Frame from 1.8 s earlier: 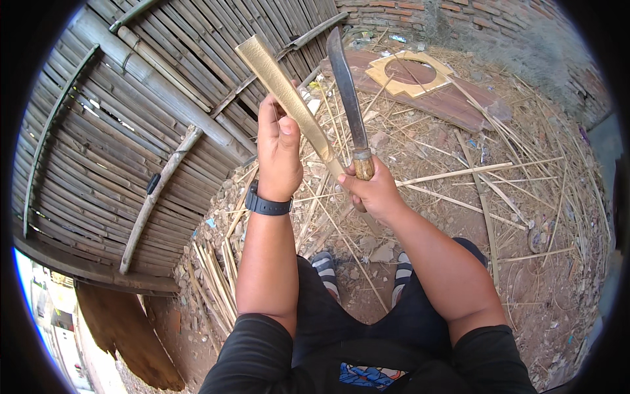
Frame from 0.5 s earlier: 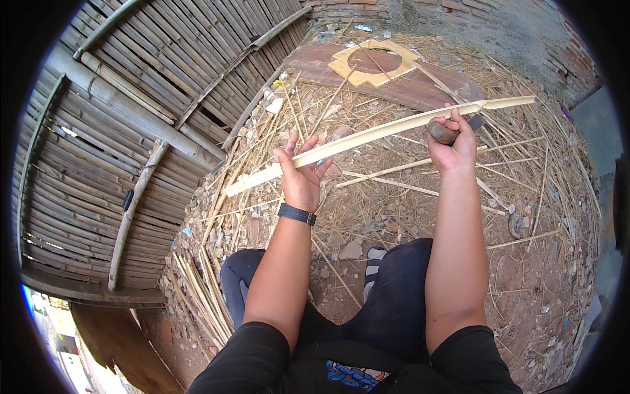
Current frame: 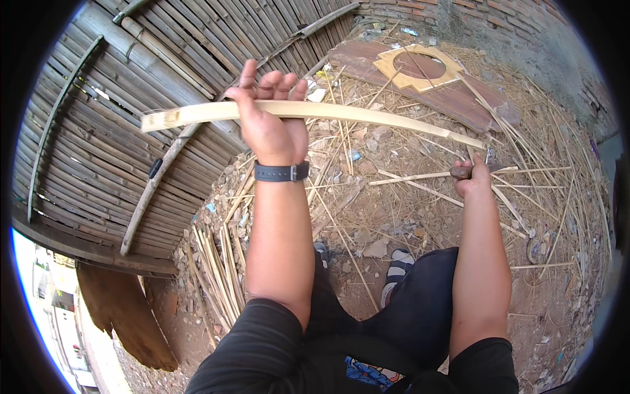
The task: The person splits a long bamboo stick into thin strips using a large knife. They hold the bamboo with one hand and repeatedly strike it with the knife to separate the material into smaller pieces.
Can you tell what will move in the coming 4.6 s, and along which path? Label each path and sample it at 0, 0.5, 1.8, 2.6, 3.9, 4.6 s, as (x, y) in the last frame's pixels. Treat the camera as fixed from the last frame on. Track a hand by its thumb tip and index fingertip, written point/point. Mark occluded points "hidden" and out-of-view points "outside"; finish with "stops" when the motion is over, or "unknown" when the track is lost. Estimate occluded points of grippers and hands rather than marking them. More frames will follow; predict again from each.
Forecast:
long flat bamboo strip: (315, 110) (275, 160) (272, 172) stops
large knife with wooden handle: (477, 170) (459, 141) (330, 190) (342, 211) (358, 224) (348, 218)
left hand: (224, 91)/(255, 65) (232, 119)/(257, 133) (222, 142)/(249, 149) (222, 144)/(247, 151) stops
right hand: (476, 153)/(473, 155) (447, 142)/(447, 145) (336, 238)/(345, 228) (349, 249)/(358, 241) (350, 256)/(360, 251) (338, 249)/(348, 244)

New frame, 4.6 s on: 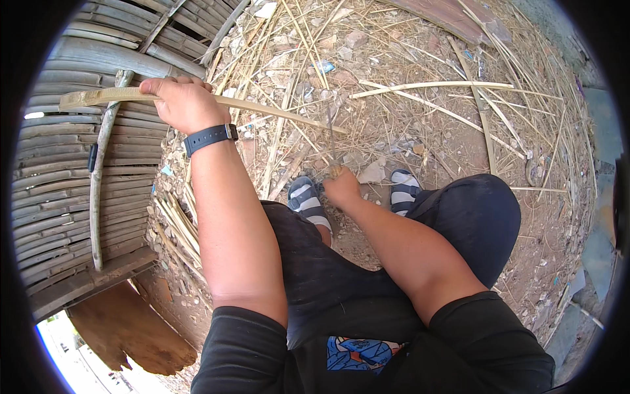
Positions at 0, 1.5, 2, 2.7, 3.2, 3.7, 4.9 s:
long flat bamboo strip: (228, 101) (228, 99) (233, 98) (228, 99) (229, 102) (226, 104) (223, 64)
large knife with wooden handle: (332, 141) (322, 132) (326, 134) (321, 131) (327, 139) (329, 139) outside
left hand: (136, 89)/(174, 88) (115, 114)/(176, 85) (115, 113)/(179, 83) (115, 116)/(176, 86) (115, 120)/(176, 88) (110, 122)/(170, 89) unknown
right hand: (327, 182)/(338, 173) (321, 176)/(331, 167) (326, 176)/(335, 167) (320, 177)/(329, 169) (329, 179)/(338, 170) (328, 179)/(336, 170) (329, 83)/(333, 44)

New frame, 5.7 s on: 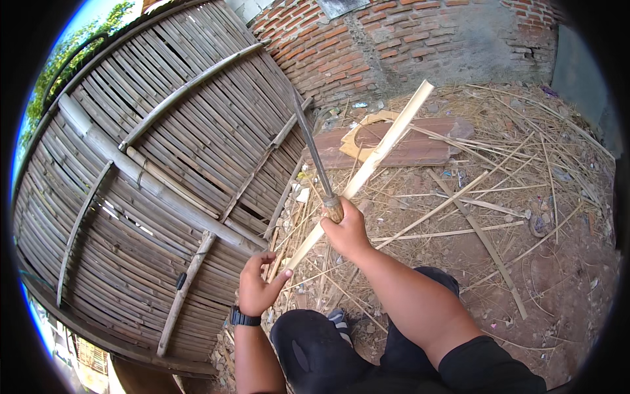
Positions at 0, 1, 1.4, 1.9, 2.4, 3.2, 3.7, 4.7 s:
long flat bamboo strip: (354, 185) (276, 222) (284, 233) (287, 239) (287, 241) (289, 244) (286, 252) (291, 255)
large knife with wooden handle: (317, 163) (297, 228) (286, 251) (303, 214) (301, 218) (291, 256) (298, 228) (317, 190)
left hand: (292, 275)/(275, 257) (252, 305)/(258, 316) (256, 320)/(263, 333) (260, 324)/(267, 337) (262, 325)/(267, 338) (260, 333)/(266, 347) (260, 335)/(267, 349) (258, 339)/(260, 349)
right hand: (326, 216)/(328, 205) (345, 227)/(342, 216) (335, 235)/(335, 230) (351, 220)/(350, 212) (350, 224)/(347, 216) (338, 234)/(335, 228) (347, 224)/(344, 217) (364, 206)/(363, 199)

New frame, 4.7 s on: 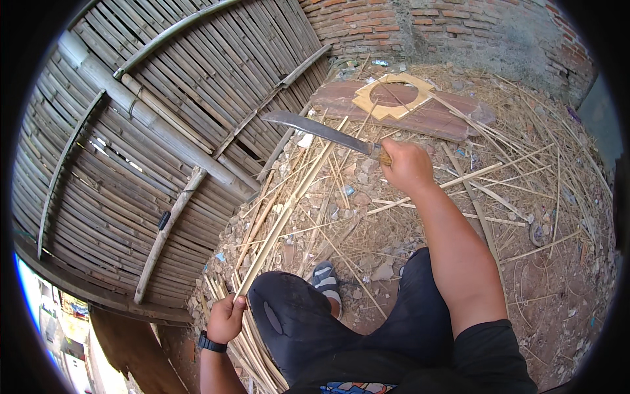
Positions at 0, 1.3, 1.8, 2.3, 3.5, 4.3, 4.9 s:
long flat bamboo strip: (290, 205) (274, 202) (272, 204) (273, 209) (273, 204) (279, 218) (279, 210)
large knife with wooden handle: (335, 136) (312, 159) (317, 149) (313, 154) (288, 213) (291, 202) (326, 149)
left hand: (243, 297)/(244, 308) (238, 294)/(243, 305) (242, 291)/(236, 302) (249, 295)/(238, 306) (238, 298)/(247, 316) (241, 307)/(247, 325) (236, 297)/(233, 307)
right hand: (384, 164)/(385, 157) (369, 177)/(366, 167) (370, 180)/(369, 170) (361, 191)/(366, 180) (346, 200)/(342, 194) (351, 183)/(350, 178) (378, 174)/(378, 164)

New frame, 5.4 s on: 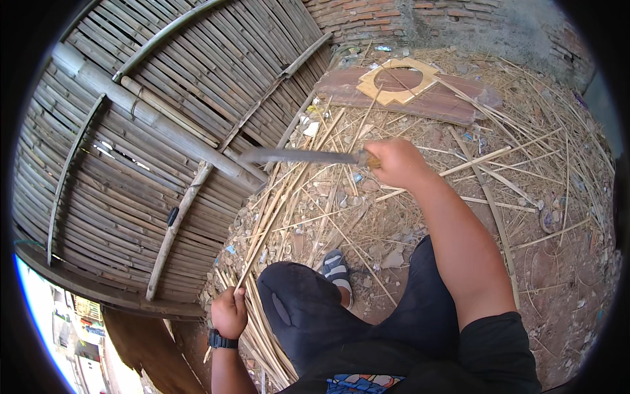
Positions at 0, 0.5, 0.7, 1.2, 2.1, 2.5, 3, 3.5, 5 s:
large knife with wooden handle: (317, 157) (299, 196) (337, 120) (324, 139) (302, 181) (329, 126) (308, 166) (311, 155) (301, 185)
left hand: (240, 288)/(237, 299) (243, 290)/(243, 302) (244, 294)/(244, 305) (245, 295)/(247, 305) (245, 303)/(252, 320) (246, 307)/(253, 324) (246, 302)/(254, 319) (249, 299)/(256, 317) (254, 294)/(261, 315)
right hand: (377, 166)/(374, 156) (363, 178)/(361, 169) (387, 152)/(388, 145) (378, 160)/(379, 153) (364, 173)/(364, 163) (382, 155)/(384, 146) (361, 183)/(362, 175) (365, 188)/(366, 173) (355, 211)/(358, 199)

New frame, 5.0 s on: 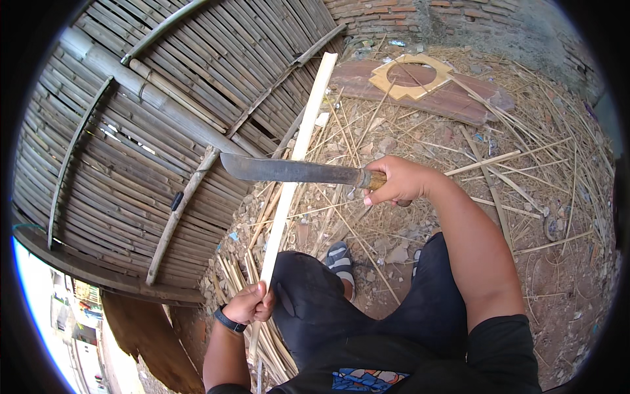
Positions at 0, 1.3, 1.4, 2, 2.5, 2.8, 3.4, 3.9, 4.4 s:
long flat bamboo strip: (288, 189) (296, 182) (298, 183) (304, 186) (306, 192) (296, 180) (292, 194) (288, 205) (286, 196)
large knife with wooden handle: (315, 173) (315, 152) (318, 149) (317, 156) (298, 207) (318, 149) (323, 149) (313, 183) (337, 122)
left hand: (259, 282)/(265, 304) (267, 286)/(270, 308) (267, 285)/(271, 308) (268, 284)/(268, 305) (267, 281)/(269, 301) (261, 285)/(264, 305) (250, 289)/(249, 304) (242, 290)/(237, 301) (243, 285)/(239, 297)
right hand: (368, 202)/(372, 191) (370, 183)/(365, 166) (373, 180)/(367, 162) (372, 185)/(365, 168) (355, 206)/(355, 195) (366, 184)/(368, 173) (378, 162)/(384, 143) (374, 170)/(378, 157) (377, 158)/(389, 143)

